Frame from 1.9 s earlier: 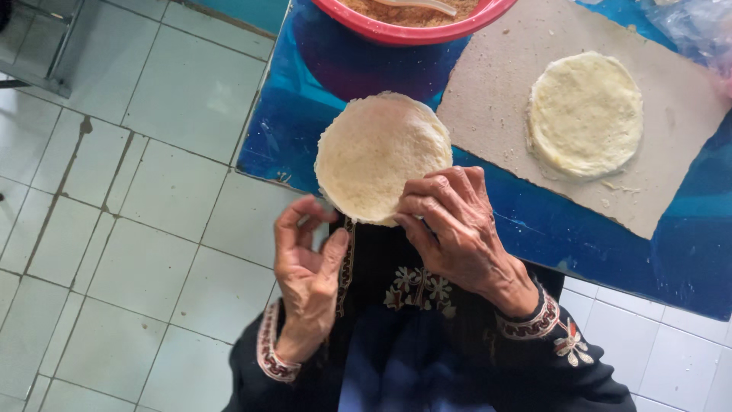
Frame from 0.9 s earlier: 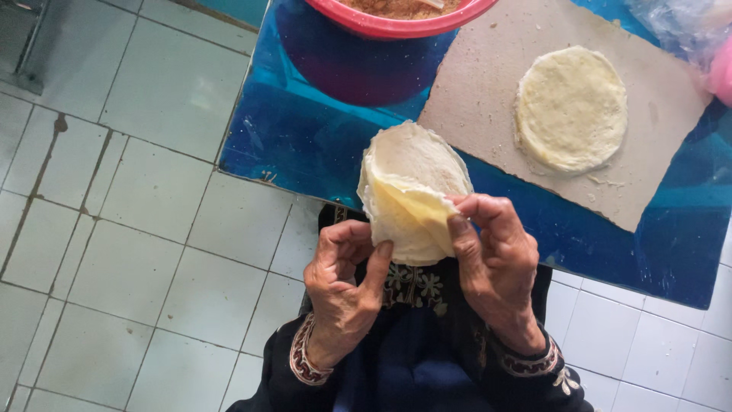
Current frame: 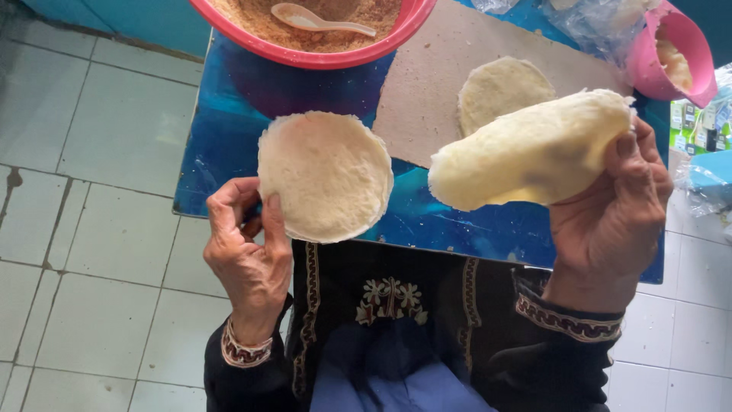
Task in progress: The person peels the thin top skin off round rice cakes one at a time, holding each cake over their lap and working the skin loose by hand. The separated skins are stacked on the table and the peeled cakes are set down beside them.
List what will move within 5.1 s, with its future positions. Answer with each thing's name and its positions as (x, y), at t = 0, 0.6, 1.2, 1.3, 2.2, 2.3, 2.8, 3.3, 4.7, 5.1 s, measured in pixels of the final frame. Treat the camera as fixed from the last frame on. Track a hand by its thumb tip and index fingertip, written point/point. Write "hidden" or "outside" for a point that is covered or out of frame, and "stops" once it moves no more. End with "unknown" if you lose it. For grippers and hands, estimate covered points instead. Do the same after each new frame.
thin round rice cake skin: hidden hidden hidden hidden hidden hidden hidden hidden (452, 322) (491, 317)
thin round rice cake skin: (532, 151) (427, 298) (427, 304) (426, 303) (425, 305) (425, 308) (420, 304) (419, 300) (380, 309) (362, 320)
left hand: (277, 190)/(251, 179) (405, 296)/(429, 272) (417, 309)/(431, 280) (414, 312)/(425, 287) (411, 312)/(416, 311) (408, 309)/(414, 308) (427, 328)/(408, 298) (420, 321)/(412, 312) (362, 310)/(364, 290) (337, 310)/(340, 293)
right hand: (628, 142)/(611, 122) (421, 357)/(426, 345) (436, 310)/(430, 298) (436, 310)/(430, 298) (438, 315)/(434, 309) (441, 313)/(438, 308) (427, 329)/(431, 322) (424, 328)/(429, 303) (503, 313)/(497, 301) (551, 317)/(547, 306)

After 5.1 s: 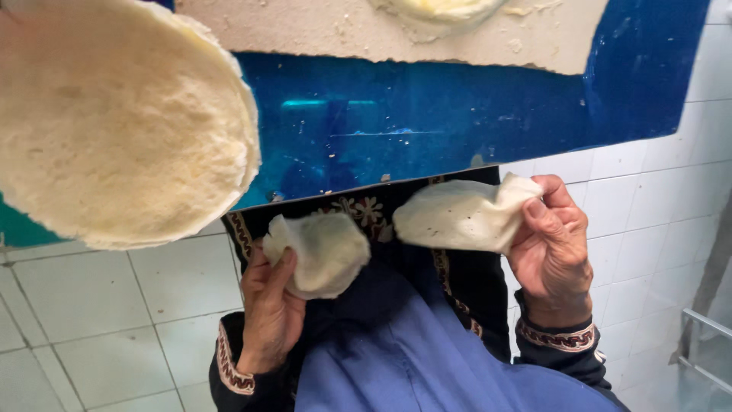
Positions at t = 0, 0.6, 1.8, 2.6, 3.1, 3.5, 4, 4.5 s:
thin round rice cake skin: (467, 214) (646, 19) outside outside outside outside outside outside
left hand: (286, 255)/(286, 230) (307, 229)/(311, 215) (307, 227)/(314, 214) (303, 229)/(311, 216) stops
right hand: (538, 200)/(533, 187) outside outside outside outside outside outside outside

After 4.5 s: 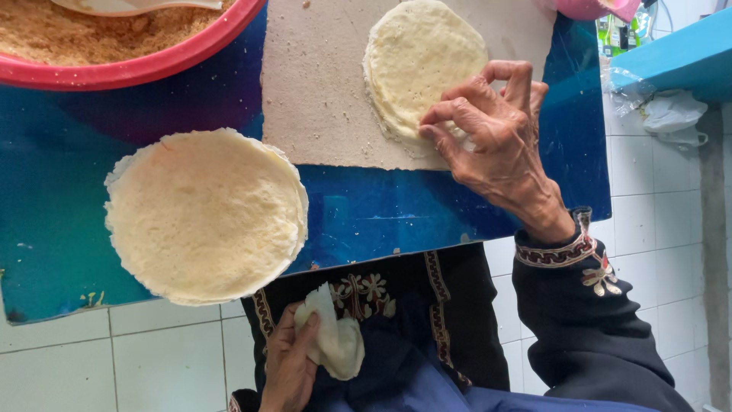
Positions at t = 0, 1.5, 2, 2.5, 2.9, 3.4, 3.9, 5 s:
thin round rice cake skin: (426, 71) (446, 145) hidden hidden hidden hidden hidden hidden
thin round rice cake skin: (332, 335) (379, 306) (374, 306) (381, 314) (381, 307) (384, 308) (378, 300) (391, 324)
left hand: (311, 316)/(318, 302) (387, 341)/(377, 322) (382, 339)/(379, 323) (395, 340)/(382, 317) (402, 341)/(384, 322) (395, 331)/(383, 316) (389, 346)/(378, 326) (379, 339)/(379, 330)
right hand: (419, 135)/(427, 123) (396, 334)/(393, 317) (393, 339)/(396, 314) (414, 331)/(407, 331) (404, 332)/(398, 329) (395, 318)/(395, 313) (399, 317)/(398, 317) (406, 316)/(401, 315)

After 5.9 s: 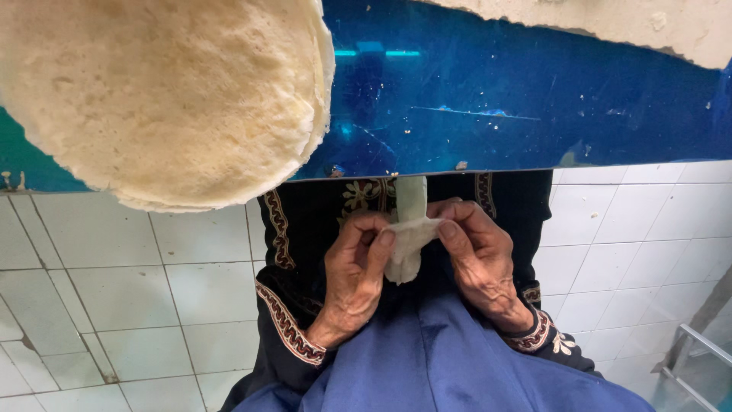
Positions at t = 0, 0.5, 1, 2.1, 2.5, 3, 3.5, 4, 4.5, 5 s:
thin round rice cake skin: (408, 232) (409, 238) (392, 225) (399, 223) (401, 226) (388, 224) (390, 220) (387, 221) (384, 225) (377, 218)
left hand: (396, 236)/(395, 230) (401, 236)/(393, 223) (388, 235)/(379, 215) (411, 244)/(398, 230) (407, 238)/(397, 225) (397, 240)/(382, 218) (396, 237)/(390, 226) (384, 221)/(377, 211) (402, 241)/(385, 222) (355, 217)/(352, 206)
right hand: (439, 228)/(433, 224) (436, 233)/(427, 218) (434, 232)/(428, 226) (427, 236)/(420, 227) (426, 239)/(416, 224) (426, 222)/(418, 214) (414, 232)/(411, 212) (424, 214)/(417, 207) (409, 232)/(407, 217) (419, 217)/(393, 191)

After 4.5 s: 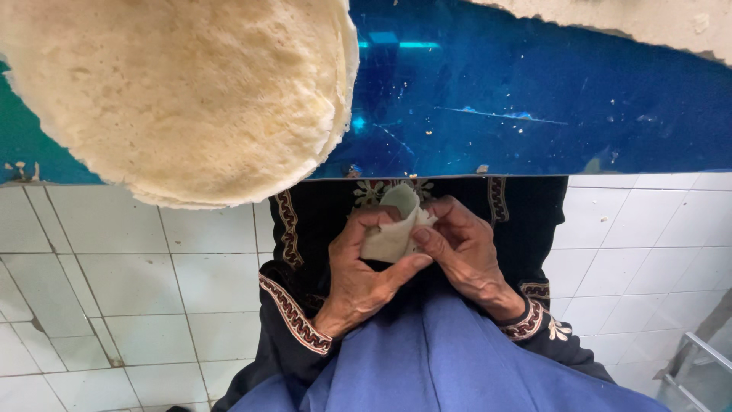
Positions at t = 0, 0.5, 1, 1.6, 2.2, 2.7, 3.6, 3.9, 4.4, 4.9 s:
thin round rice cake skin: hidden hidden hidden (425, 216) (610, 284) outside hidden hidden outside outside
thin round rice cake skin: (395, 225) (388, 219) (390, 220) (346, 231) (331, 221) (371, 186) (376, 183) (375, 185) (399, 231) (446, 250)
left hand: (412, 243)/(395, 223) (365, 217)/(362, 206) (350, 209)/(352, 201) (316, 203)/(326, 194) (306, 192)/(331, 179) (365, 149)/(380, 133) (374, 149)/(385, 136) (371, 146)/(386, 138) (420, 229)/(423, 218) (421, 235)/(453, 217)
right hand: (419, 234)/(418, 218) (431, 219)/(405, 192) (420, 240)/(419, 213) (453, 232)/(454, 209) (635, 293)/(643, 258) unknown

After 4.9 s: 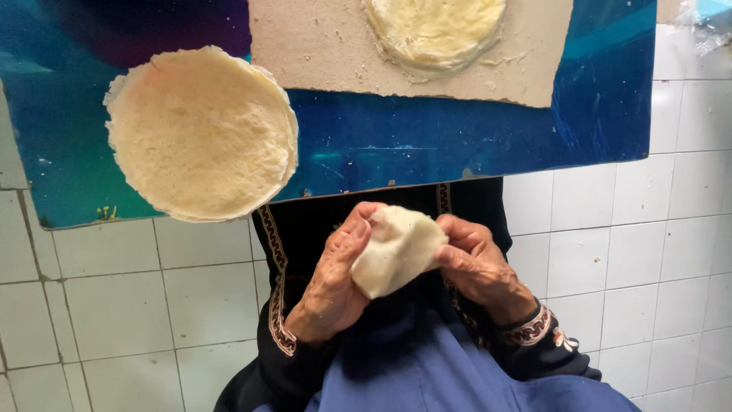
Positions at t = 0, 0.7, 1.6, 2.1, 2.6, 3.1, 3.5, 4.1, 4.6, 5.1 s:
stack of round pale rice cakes: (201, 134) (201, 134) (201, 134) (201, 134) (201, 134) (201, 134) (201, 134) (259, 147) (300, 133) (318, 136)
thin round rice cake skin: (396, 248) (572, 123) outside outside outside outside stops
left hand: (362, 224)/(389, 215) (390, 138)/(377, 93) (394, 119)/(363, 72) (393, 122)/(363, 74) (394, 126)/(366, 78) (402, 120)/(367, 92) (242, 126)/(119, 94) (225, 143)/(180, 123) (235, 129)/(223, 109) (283, 196)/(267, 128)
right hand: (438, 249)/(422, 242) (622, 89)/(609, 60) outside (412, 37)/(419, 20) (410, 43)/(412, 24) (333, 56)/(347, 39) (332, 65)/(356, 44) (330, 64)/(355, 47) (369, 38)/(372, 26) (335, 218)/(336, 205)

